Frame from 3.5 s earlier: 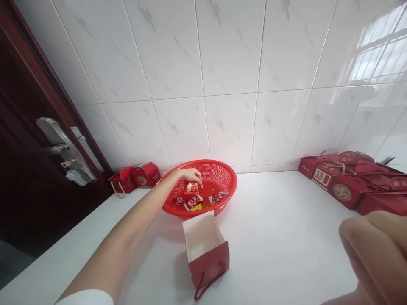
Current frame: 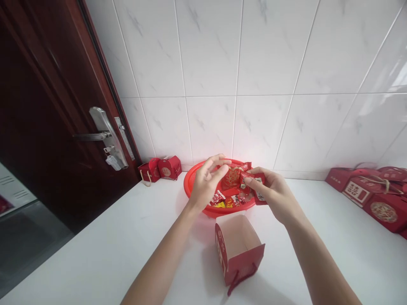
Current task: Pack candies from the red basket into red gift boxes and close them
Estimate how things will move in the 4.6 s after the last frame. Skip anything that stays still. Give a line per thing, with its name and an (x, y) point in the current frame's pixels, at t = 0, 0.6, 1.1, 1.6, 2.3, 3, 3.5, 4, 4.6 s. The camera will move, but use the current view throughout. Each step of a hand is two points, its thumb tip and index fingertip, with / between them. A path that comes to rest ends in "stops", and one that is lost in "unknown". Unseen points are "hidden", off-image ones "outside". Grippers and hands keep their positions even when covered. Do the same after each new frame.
large red and gold snack packet: (235, 175) (263, 161) (263, 164) (255, 169) (239, 185) (202, 167) (219, 177) (224, 181) (226, 182)
handful of candies with a white-labelled red packet: (258, 189) (287, 177) (286, 178) (281, 180) (264, 190) (272, 181) (265, 188) (259, 192) (256, 192)
left hand: (226, 165)/(223, 158) (223, 204)/(227, 199) (217, 206)/(217, 203) (249, 196)/(247, 195) (241, 187)/(241, 180) (203, 165)/(202, 168) (219, 172)/(219, 173) (223, 175)/(223, 178) (227, 176)/(228, 178)
right hand: (243, 175)/(246, 181) (273, 162)/(274, 169) (271, 165)/(273, 171) (266, 170)/(266, 175) (247, 182)/(250, 187) (262, 177)/(263, 178) (254, 180)/(256, 181) (248, 183)/(246, 184) (245, 187)/(247, 185)

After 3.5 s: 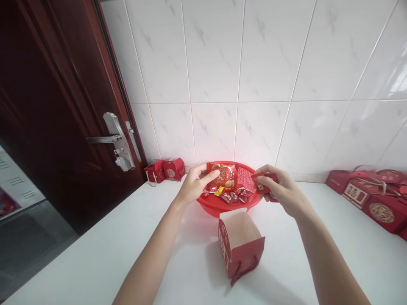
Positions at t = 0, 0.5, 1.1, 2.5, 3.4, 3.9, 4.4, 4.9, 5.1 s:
open red gift box: (241, 244) (241, 244) (241, 244) (241, 244) (243, 245) (239, 241) (236, 254) (237, 252) (235, 247)
large red and gold snack packet: (223, 175) (227, 178) (230, 179) (261, 167) (260, 181) (258, 197) (238, 236) (240, 245) (238, 245)
handful of candies with a white-labelled red packet: (265, 185) (260, 189) (257, 189) (292, 179) (294, 183) (294, 191) (262, 219) (253, 230) hidden
left hand: (223, 170)/(223, 172) (227, 173)/(226, 176) (231, 174)/(231, 176) (235, 191)/(234, 194) (224, 245)/(236, 228) (216, 242)/(243, 219) (217, 259)/(237, 232) (213, 258)/(238, 229) (214, 254)/(239, 223)
right hand: (255, 178)/(257, 179) (249, 180)/(248, 182) (246, 185)/(248, 183) (270, 163)/(277, 176) (267, 174)/(271, 184) (267, 190)/(277, 201) (241, 233)/(250, 240) (247, 238)/(242, 252) unknown

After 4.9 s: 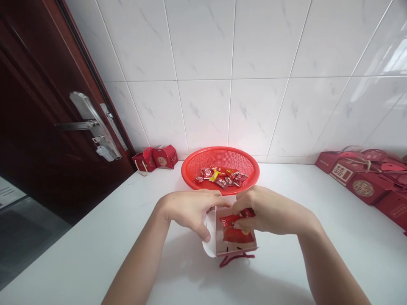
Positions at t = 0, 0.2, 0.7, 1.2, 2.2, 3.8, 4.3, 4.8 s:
open red gift box: (231, 234) (230, 230) (229, 232) (227, 235) hidden hidden (233, 229) (234, 250)
large red and gold snack packet: (235, 229) (233, 229) (229, 230) (225, 240) (225, 236) (227, 220) (230, 234) (232, 247)
handful of candies with a white-labelled red packet: (248, 213) hidden hidden hidden hidden (242, 190) (256, 206) (255, 225)

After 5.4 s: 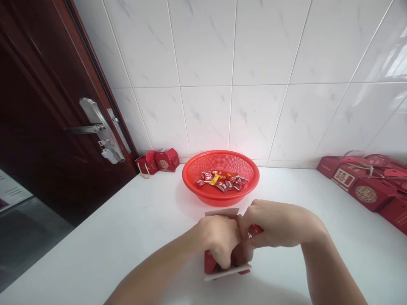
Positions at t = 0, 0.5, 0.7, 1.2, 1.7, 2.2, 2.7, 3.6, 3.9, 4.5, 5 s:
open red gift box: (228, 250) (227, 246) (221, 242) stops
large red and gold snack packet: (212, 261) (221, 237) (216, 239) stops
handful of candies with a white-labelled red packet: (254, 230) (253, 215) (248, 191) (237, 184) (224, 179) (227, 182) (229, 184) (226, 191) (231, 188) (232, 184) (228, 184)
left hand: (224, 264)/(230, 257) (220, 244)/(227, 251) (227, 216)/(233, 221) (240, 196)/(236, 202) (220, 182)/(217, 189) (222, 189)/(214, 197) (221, 190)/(212, 200) (219, 202)/(210, 211) (224, 200)/(221, 191) (216, 182)/(224, 187) (218, 182)/(220, 189)
right hand: (256, 245)/(258, 255) (242, 230)/(237, 232) (226, 198)/(225, 202) (228, 174)/(219, 180) (225, 175)/(223, 177) (222, 179)/(227, 186) (222, 180)/(224, 184) (220, 184)/(228, 192) (219, 186)/(225, 194) (240, 181)/(224, 169) (227, 178)/(224, 167)

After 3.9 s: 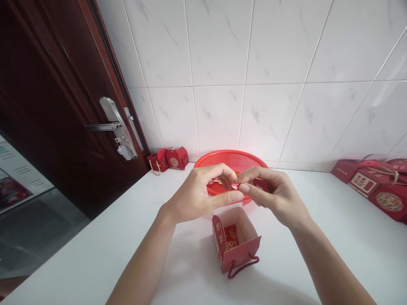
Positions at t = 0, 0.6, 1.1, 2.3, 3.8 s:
left hand: (242, 198)/(238, 190) (233, 181)/(241, 185) (235, 180)/(236, 188) (240, 194)/(242, 204) (237, 185)/(238, 168)
right hand: (238, 184)/(243, 192) (257, 180)/(241, 168) (244, 177)/(241, 165) (258, 197)/(249, 168) (239, 186)/(245, 195)

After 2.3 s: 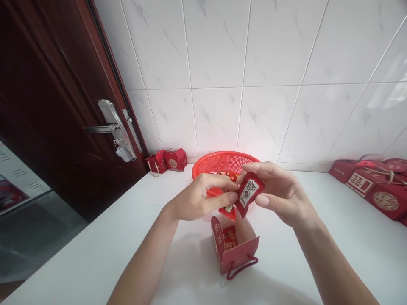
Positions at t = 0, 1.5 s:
left hand: (238, 195)/(241, 205) (235, 186)/(236, 169)
right hand: (256, 198)/(247, 169) (237, 187)/(243, 196)

